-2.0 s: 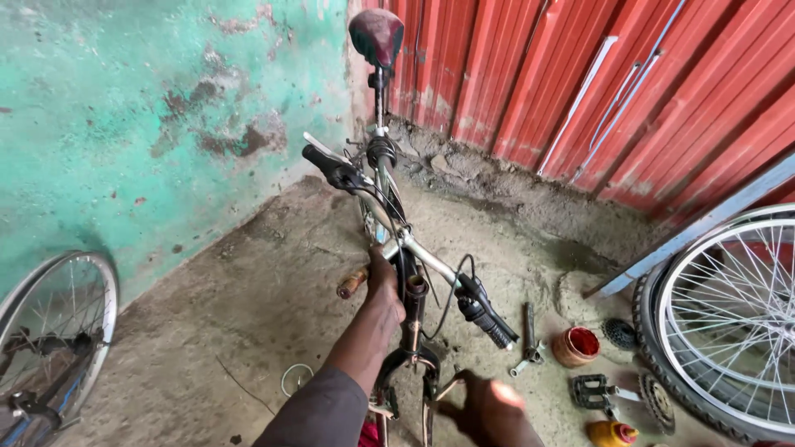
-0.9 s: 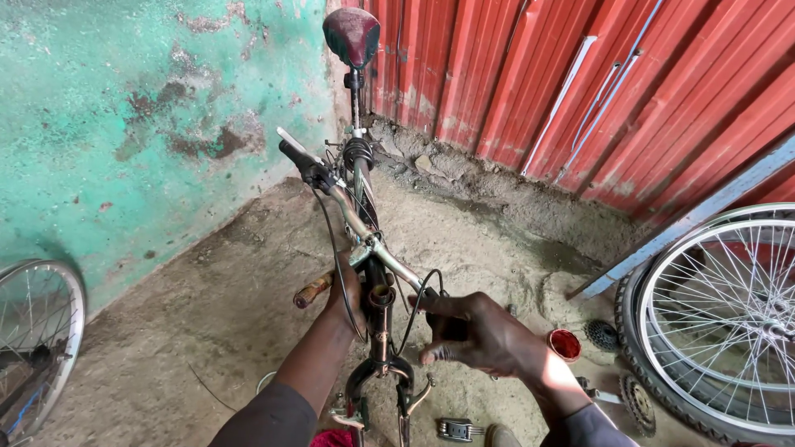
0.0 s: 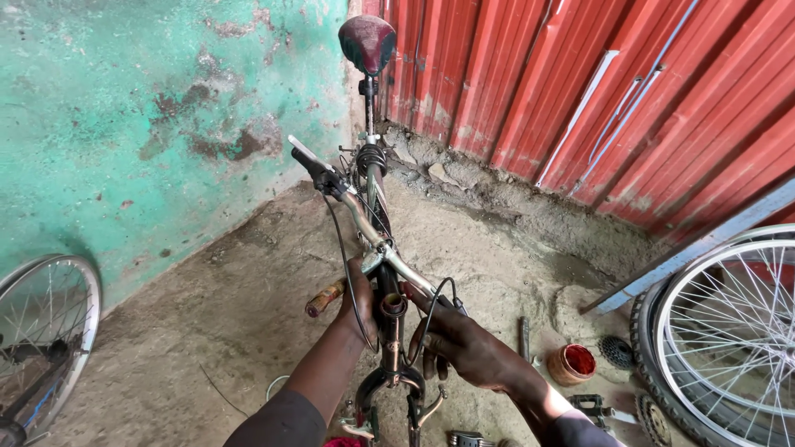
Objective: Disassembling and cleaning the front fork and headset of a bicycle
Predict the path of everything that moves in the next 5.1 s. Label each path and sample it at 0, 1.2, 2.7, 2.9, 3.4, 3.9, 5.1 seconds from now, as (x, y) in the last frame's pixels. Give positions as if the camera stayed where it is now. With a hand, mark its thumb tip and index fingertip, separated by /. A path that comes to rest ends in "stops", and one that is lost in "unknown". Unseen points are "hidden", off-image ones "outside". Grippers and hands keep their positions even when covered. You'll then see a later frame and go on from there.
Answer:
right hand: (427, 345)/(408, 291) (426, 332)/(395, 297) (419, 332)/(402, 308) (418, 326)/(402, 290) (411, 320)/(390, 292) (415, 321)/(391, 293) (413, 323)/(397, 286)

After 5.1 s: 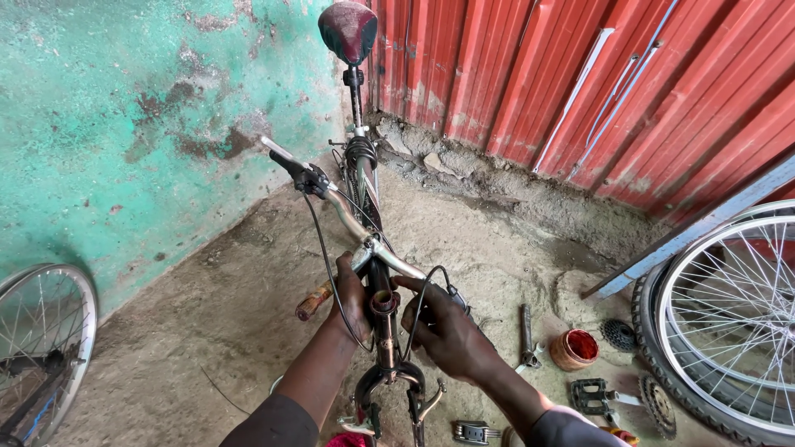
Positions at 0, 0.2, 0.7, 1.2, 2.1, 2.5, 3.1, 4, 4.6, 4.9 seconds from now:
silver handlebar with stem: (374, 246) (374, 246) (374, 246) (374, 246) (374, 246) (374, 246) (374, 246) (374, 246) (374, 246) (409, 239)
bicycle frame with saddle and fork: (369, 217) (368, 217) (370, 216) (377, 215) (379, 214) (383, 214) stops
left hand: (342, 255)/(378, 265) (348, 253)/(380, 270) (351, 251)/(383, 266) (357, 247)/(395, 269) (360, 246)/(400, 265) (365, 245)/(405, 266) (360, 248)/(399, 265) (372, 247)/(412, 272) (380, 249)/(400, 265) (373, 245)/(403, 267)
right hand: (411, 318)/(394, 281) (394, 318)/(384, 285) (420, 327)/(403, 307) (372, 382)/(406, 303) (388, 377)/(398, 308) (380, 365)/(430, 294) (381, 373)/(415, 300) (380, 379)/(399, 309) (472, 266)/(489, 247) (472, 246)/(449, 253)

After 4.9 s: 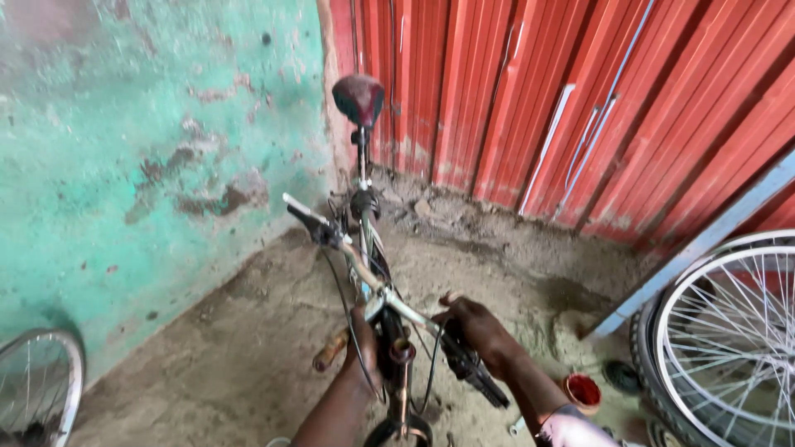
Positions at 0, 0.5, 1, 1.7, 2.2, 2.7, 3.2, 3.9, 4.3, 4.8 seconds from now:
silver handlebar with stem: (386, 294) (388, 288) (423, 254) (528, 335) (481, 423) outside outside stops
bicycle frame with saddle and fork: (378, 266) (378, 263) (381, 267) (389, 274) (392, 275) (391, 277) (387, 271) (392, 280) (388, 289) (373, 293)
left hand: (364, 294)/(394, 315) (354, 291)/(398, 301) (401, 309)/(404, 326) (409, 309)/(406, 325) (411, 309)/(410, 325) (414, 309)/(411, 325) (407, 307)/(406, 323) (376, 344)/(378, 337) outside/(386, 424) (403, 446)/outside
right hand: (457, 293)/(438, 300) (448, 279)/(426, 295) (486, 271)/(444, 276) (564, 350)/(508, 372) (515, 409)/(479, 443) outside (490, 421)/outside (382, 373)/(427, 331) (375, 386)/(422, 338) (364, 397)/(402, 339)

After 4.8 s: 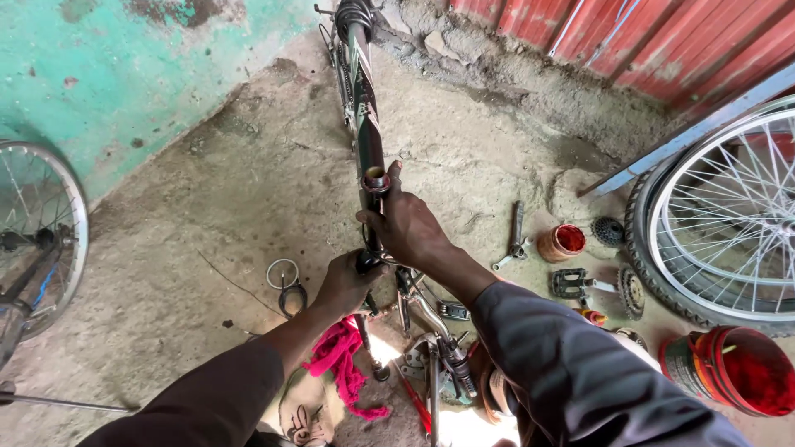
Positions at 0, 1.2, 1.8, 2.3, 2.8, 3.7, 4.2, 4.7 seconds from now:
bicycle frame with saddle and fork: (365, 112) (351, 104) stops
pink cloth: (340, 360) hidden (330, 232) (297, 211) (397, 222) (346, 213) (273, 275) (298, 282)
right hand: (353, 214)/(396, 163) (375, 246)/(409, 152) (407, 230)/(383, 207) (330, 281)/(321, 230) (415, 216)/(386, 175) (380, 231)/(324, 167) (371, 385)/(359, 377) (404, 372)/(384, 380)

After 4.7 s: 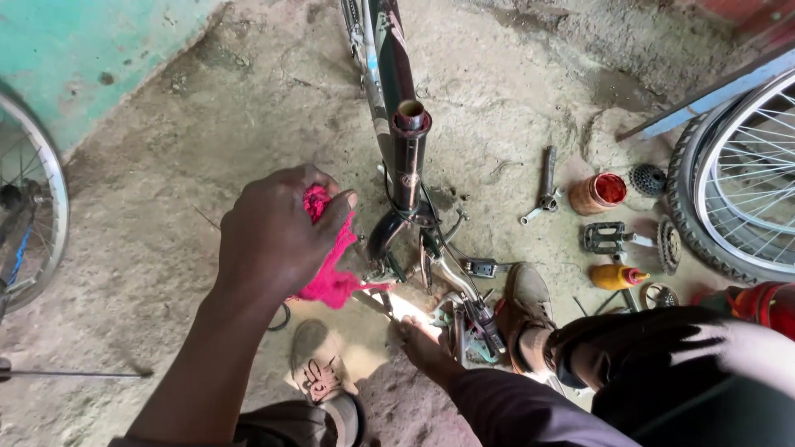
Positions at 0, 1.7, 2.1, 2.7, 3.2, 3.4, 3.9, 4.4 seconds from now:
pink cloth: (330, 255) (308, 266) (292, 250) (403, 261) (411, 211) (376, 166) (320, 182) (334, 182)
bunch of metal headset rings: hidden (410, 346) (376, 341) (419, 151) (391, 87) (349, 95) (247, 114) (274, 119)
left hand: (348, 196)/(331, 199) (323, 178)/(320, 213) (290, 147)/(315, 138) (453, 171)/(441, 119) (401, 89)/(402, 100) (362, 88)/(377, 86) (254, 109)/(291, 120) (285, 124)/(327, 109)
right hand: (431, 335)/(409, 343) (412, 353)/(411, 343) (374, 340)/(385, 347) (434, 134)/(420, 153) (474, 83)/(474, 80) (362, 201)/(372, 96) (334, 210)/(301, 193) (359, 172)/(342, 179)

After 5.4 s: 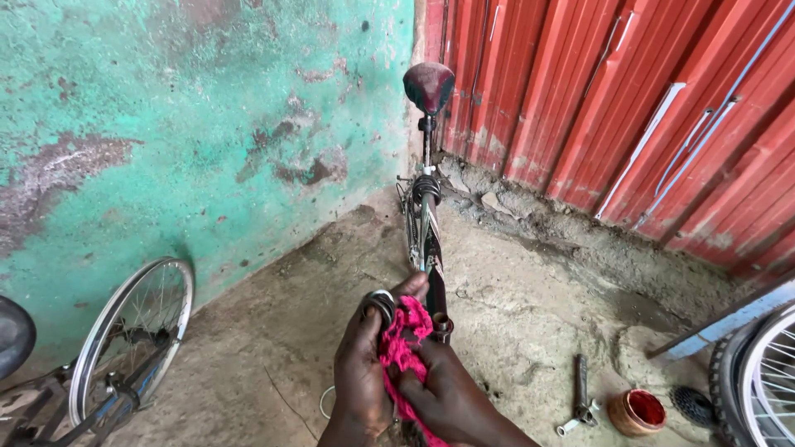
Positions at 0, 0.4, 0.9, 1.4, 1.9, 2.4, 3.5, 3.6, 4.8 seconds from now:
pink cloth: (405, 345) (386, 398) (416, 335) (396, 378) (417, 395) (417, 396) (374, 370) (380, 372) (392, 388)
bunch of metal headset rings: (379, 305) (341, 293) (386, 319) (366, 306) (411, 325) (400, 317) (365, 304) (372, 307) (391, 321)
dark headset bearing ring: hidden hidden hidden hidden hidden (432, 323) (461, 308) (459, 306) (441, 315)
left hand: (374, 308)/(413, 282) (331, 294)/(377, 265) (393, 329)/(403, 318) (369, 305)/(380, 304) (417, 334)/(419, 327) (390, 313)/(420, 314) (383, 303)/(384, 311) (393, 306)/(396, 315) (408, 322)/(389, 337)
right hand: (406, 370)/(387, 370) (378, 427)/(372, 395) (432, 327)/(423, 313) (423, 333)/(421, 326) (431, 314)/(424, 307) (416, 335)/(416, 314) (446, 326)/(445, 295) (444, 327)/(441, 298) (424, 330)/(448, 310)

